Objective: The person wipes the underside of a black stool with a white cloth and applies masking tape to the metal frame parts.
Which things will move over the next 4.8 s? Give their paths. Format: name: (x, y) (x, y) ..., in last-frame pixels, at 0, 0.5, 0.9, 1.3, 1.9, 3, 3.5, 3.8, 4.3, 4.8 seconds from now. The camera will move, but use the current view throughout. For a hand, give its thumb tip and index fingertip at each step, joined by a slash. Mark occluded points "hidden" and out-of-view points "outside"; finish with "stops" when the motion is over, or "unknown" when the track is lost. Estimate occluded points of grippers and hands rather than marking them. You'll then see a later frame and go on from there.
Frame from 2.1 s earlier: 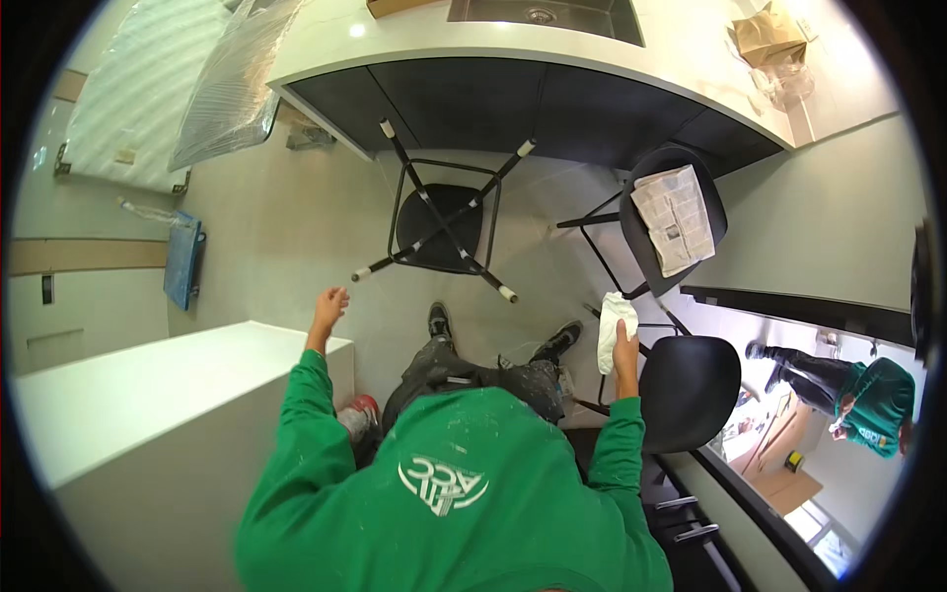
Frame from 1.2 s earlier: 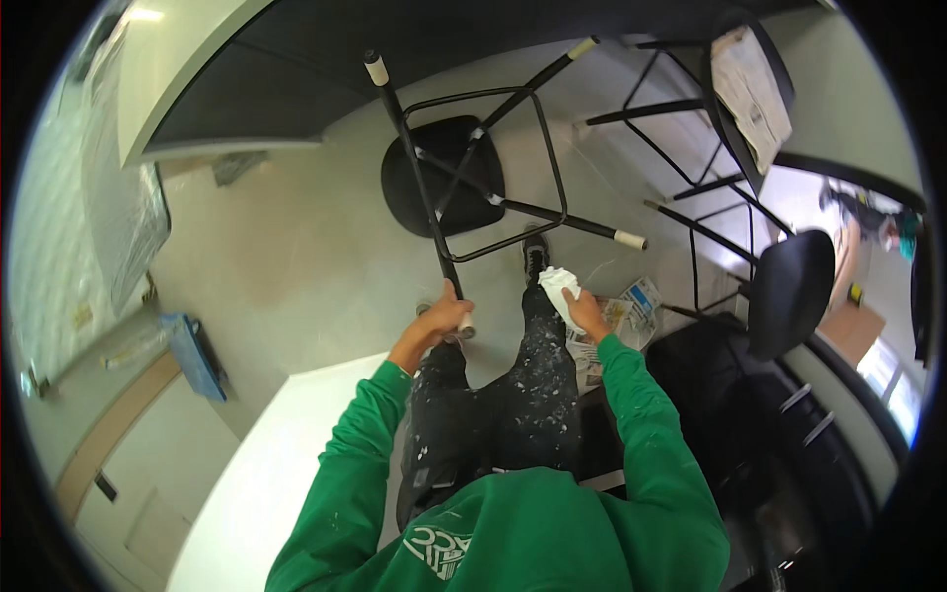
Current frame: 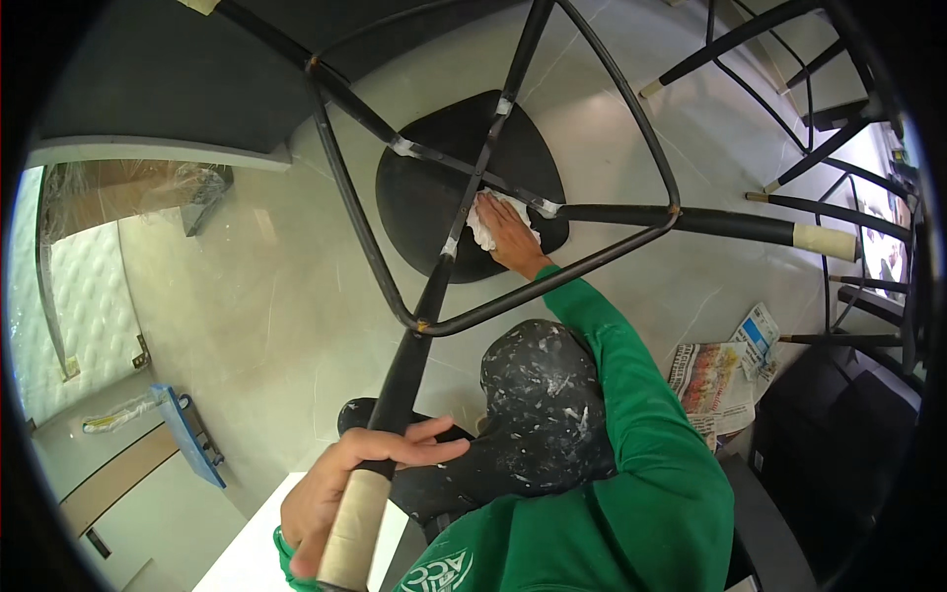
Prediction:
white cloth: (497, 221) (521, 246) (587, 265) (561, 180) (551, 270) (670, 385) (331, 403) (330, 312) (460, 282) (502, 254)
black stool with taped legs: (476, 176) (508, 207) (496, 223) (506, 224) (520, 251) (452, 286) (492, 307) (492, 307) (485, 257) (468, 253)
left hand: (333, 529)/(409, 446) (415, 436)/(392, 405) (418, 444)/(405, 425) (384, 478)/(392, 482) (418, 521)/(418, 517) (442, 500)/(414, 489) (258, 412)/(291, 356) (322, 319)/(335, 286) (484, 300)/(496, 285) (512, 259)/(508, 234)
right hand: (500, 230)/(486, 205) (494, 267)/(485, 249) (579, 279)/(569, 256) (553, 212)/(539, 190) (562, 287)/(541, 274) (672, 387)/(666, 370) (310, 426)/(297, 326) (472, 353)/(471, 312) (578, 374)/(585, 366) (558, 370)/(569, 362)

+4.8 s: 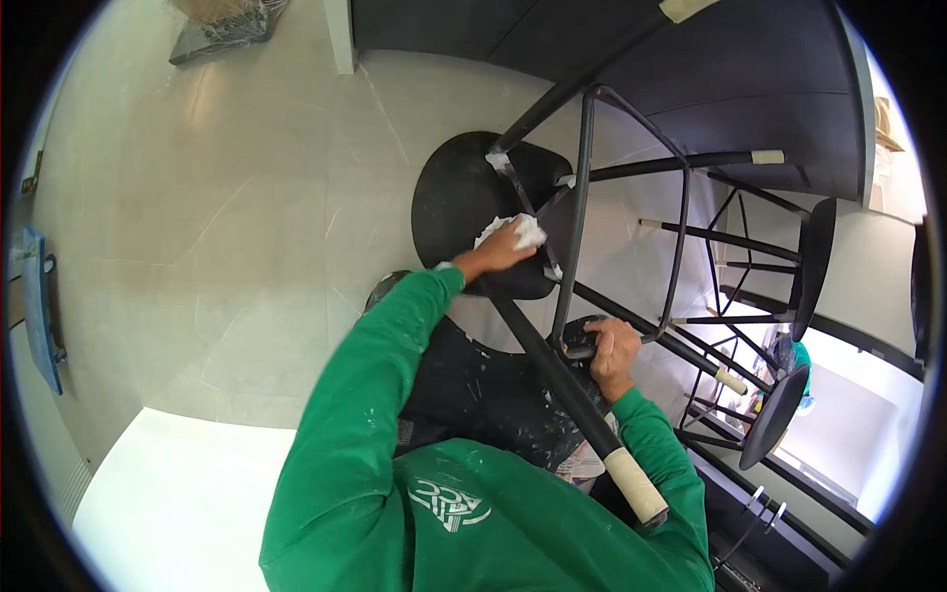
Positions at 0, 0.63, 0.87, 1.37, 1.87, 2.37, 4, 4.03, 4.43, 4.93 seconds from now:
white cloth: (513, 232) (511, 266) (483, 247) (473, 322) (562, 311) (430, 243) (440, 174) (454, 181) (434, 193) (460, 152)
black stool with taped legs: (537, 216) (548, 231) (550, 232) (545, 230) (541, 226) (540, 224) (552, 220) (563, 236) (558, 246) (579, 263)
left hand: (525, 240)/(526, 220) (521, 280)/(515, 274) (499, 235)/(500, 243) (461, 308)/(472, 299) (500, 279)/(511, 278) (458, 229)/(437, 220) (503, 180)/(502, 161) (516, 183)/(512, 165) (480, 183)/(478, 164) (468, 109)/(477, 119)
right hand: (600, 327)/(588, 328) (610, 341)/(598, 341) (613, 344)/(599, 345) (616, 342)/(601, 341) (620, 337)/(602, 336) (616, 339)/(600, 336) (610, 351)/(602, 350) (607, 358)/(603, 356) (590, 348)/(594, 357) (645, 350)/(646, 347)

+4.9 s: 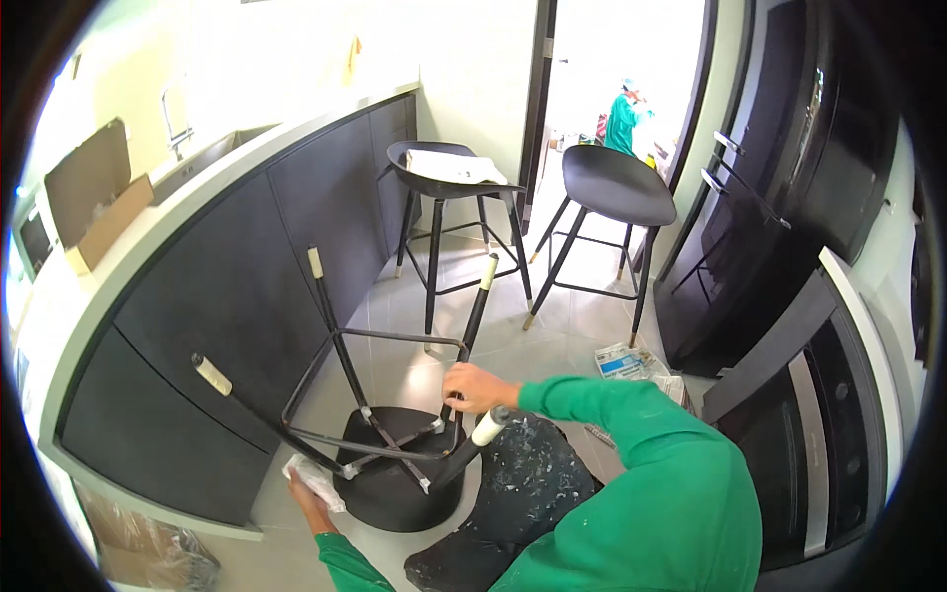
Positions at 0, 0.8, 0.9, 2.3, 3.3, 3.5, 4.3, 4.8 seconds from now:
white cloth: (315, 481) (330, 493) (330, 496) (431, 498) (398, 451) (394, 447) (444, 456) (504, 489)
black stool with taped legs: (388, 437) (406, 438) (413, 442) (427, 434) (468, 408) (471, 406) (462, 409) (460, 411)
left hand: (285, 468)/(297, 461) (293, 465)/(306, 462) (290, 469)/(305, 467) (445, 477)/(442, 475) (421, 448)/(415, 432) (420, 450)/(415, 434) (456, 473)/(453, 453) (482, 471)/(479, 467)
right hand: (450, 402)/(453, 397) (472, 405)/(469, 393) (469, 399)/(467, 390) (553, 266)/(552, 277) (573, 255)/(571, 270) (574, 255)/(574, 269) (571, 255)/(573, 264) (566, 264)/(565, 274)

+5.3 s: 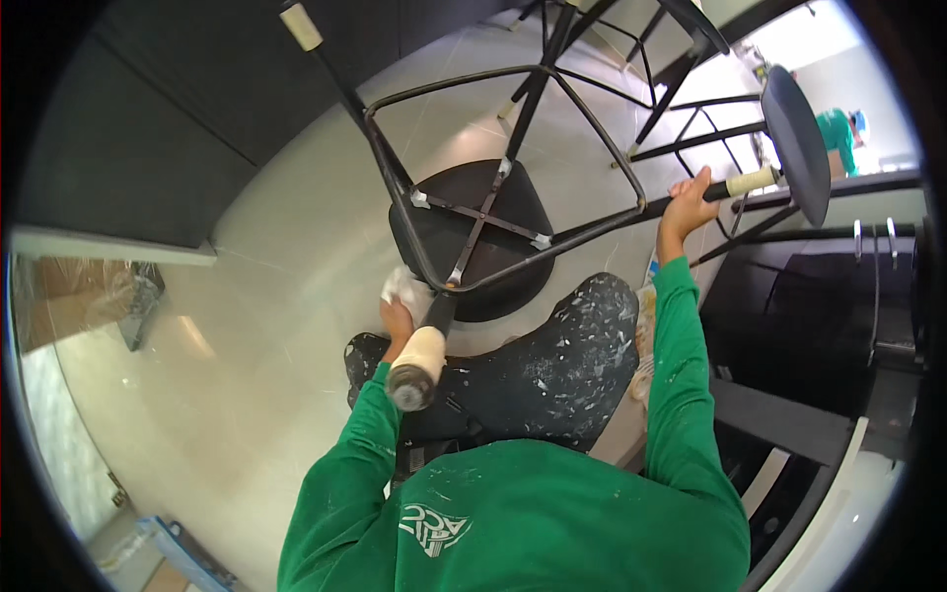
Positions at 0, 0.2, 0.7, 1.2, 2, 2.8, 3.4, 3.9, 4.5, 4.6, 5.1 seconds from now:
white cloth: (405, 293) (433, 237) (446, 279) (476, 242) (354, 162) (447, 285) (420, 259) (356, 420) (598, 269) (571, 269) (584, 237)
black stool with taped legs: (481, 218) (481, 216) (492, 226) (479, 221) (484, 222) (490, 232) (458, 220) (471, 231) (471, 231) (488, 231) (474, 224)
left hand: (417, 293)/(417, 288) (420, 239)/(426, 234) (440, 279)/(446, 272) (477, 250)/(499, 244) (324, 170)/(331, 158) (409, 306)/(426, 291) (403, 289)/(412, 273) (330, 416)/(333, 392) (539, 285)/(521, 238) (535, 283)/(497, 268) (536, 286)/(484, 281)
right hand: (714, 181)/(703, 191) (702, 164)/(692, 176) (710, 183)/(701, 198) (709, 184)/(699, 200) (697, 180)/(694, 196) (713, 207)/(707, 222) (695, 180)/(688, 196) (674, 264)/(686, 254) (573, 274)/(595, 254) (542, 274)/(564, 251) (477, 307)/(460, 277)

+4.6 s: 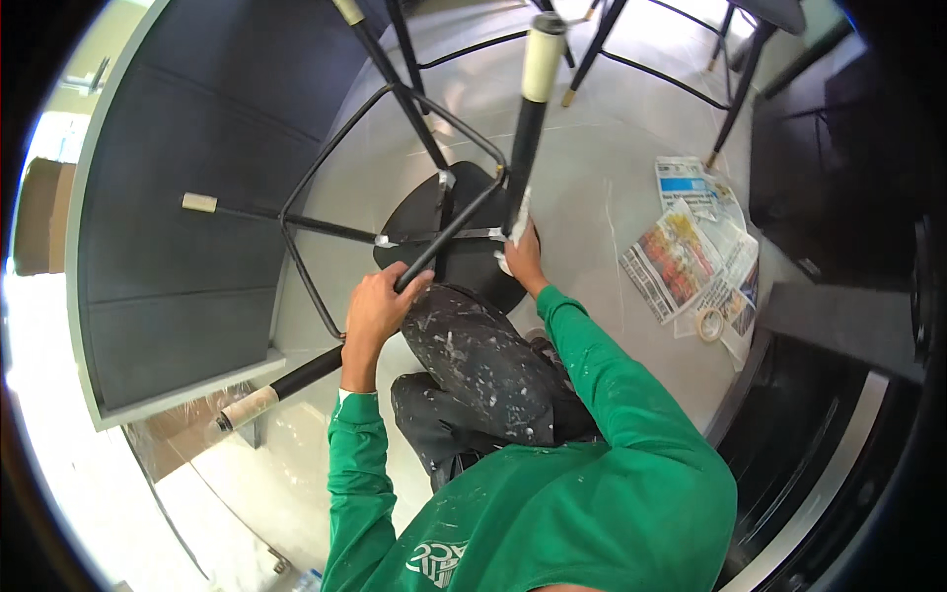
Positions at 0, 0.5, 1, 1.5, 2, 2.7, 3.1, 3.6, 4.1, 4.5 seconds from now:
white cloth: (516, 229) (528, 191) (537, 159) (436, 148) (458, 194) (448, 183) (623, 317) (601, 360) stops
black stool with taped legs: (438, 235) (422, 237) (418, 235) (415, 240) (427, 232) (430, 238) (442, 244) (431, 246) (409, 256) (407, 260)
roll of masking tape: (712, 324) (712, 324) (712, 324) (712, 324) (712, 324) (712, 324) (712, 324) (712, 324) (695, 341) (700, 315)
left hand: (430, 274)/(401, 277) (424, 277)/(402, 289) (420, 293)/(403, 304) (421, 300)/(406, 312) (425, 294)/(410, 307) (412, 308)/(400, 314) (401, 316)/(397, 327) (387, 306)/(368, 313) (376, 315)/(354, 327) (387, 327)/(365, 337)
right hand: (513, 244)/(524, 212) (454, 303)/(425, 286) (547, 182)/(546, 163) (460, 173)/(442, 153) (476, 200)/(458, 203) (472, 187)/(458, 181) (618, 338)/(623, 315) (689, 349)/(709, 338) (697, 339)/(709, 333) (705, 302)/(713, 294)

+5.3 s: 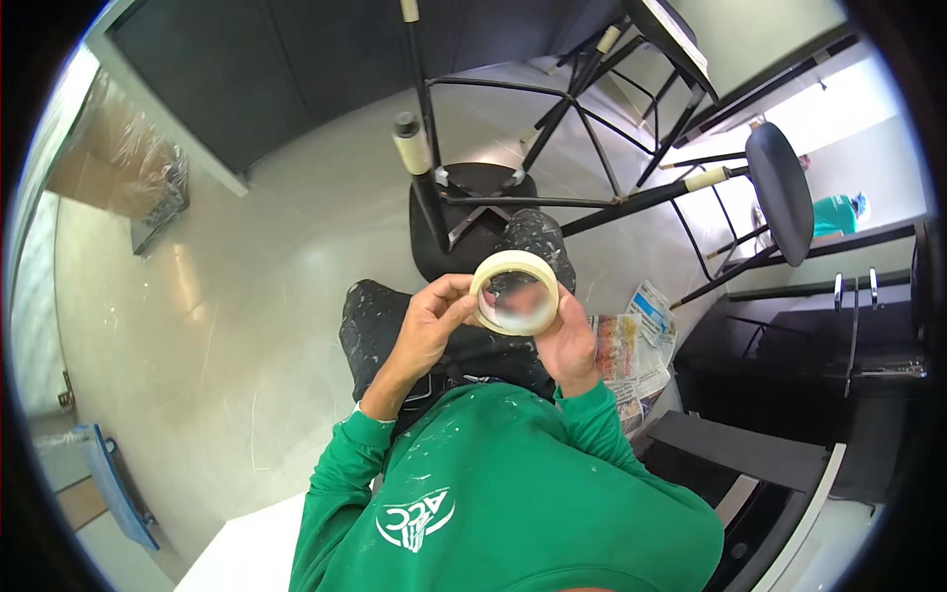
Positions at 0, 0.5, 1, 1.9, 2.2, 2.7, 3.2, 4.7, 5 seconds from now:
roll of masking tape: (515, 293) (457, 310) (520, 343) (514, 299) (478, 300) (481, 305) (477, 303) (459, 317) (459, 322)
left hand: (471, 295)/(485, 283) (446, 295)/(439, 251) (427, 341)/(437, 320) (439, 309)/(455, 298) (420, 298)/(458, 305) (432, 304)/(448, 292) (471, 363)/(429, 321) (387, 294)/(434, 307) (398, 287)/(428, 322)
right hand: (571, 300)/(527, 289) (478, 319)/(458, 306) (440, 381)/(438, 365) (463, 350)/(461, 349) (480, 361)/(457, 333) (472, 353)/(449, 325) (484, 343)/(460, 337) (487, 346)/(444, 319) (490, 357)/(437, 320)

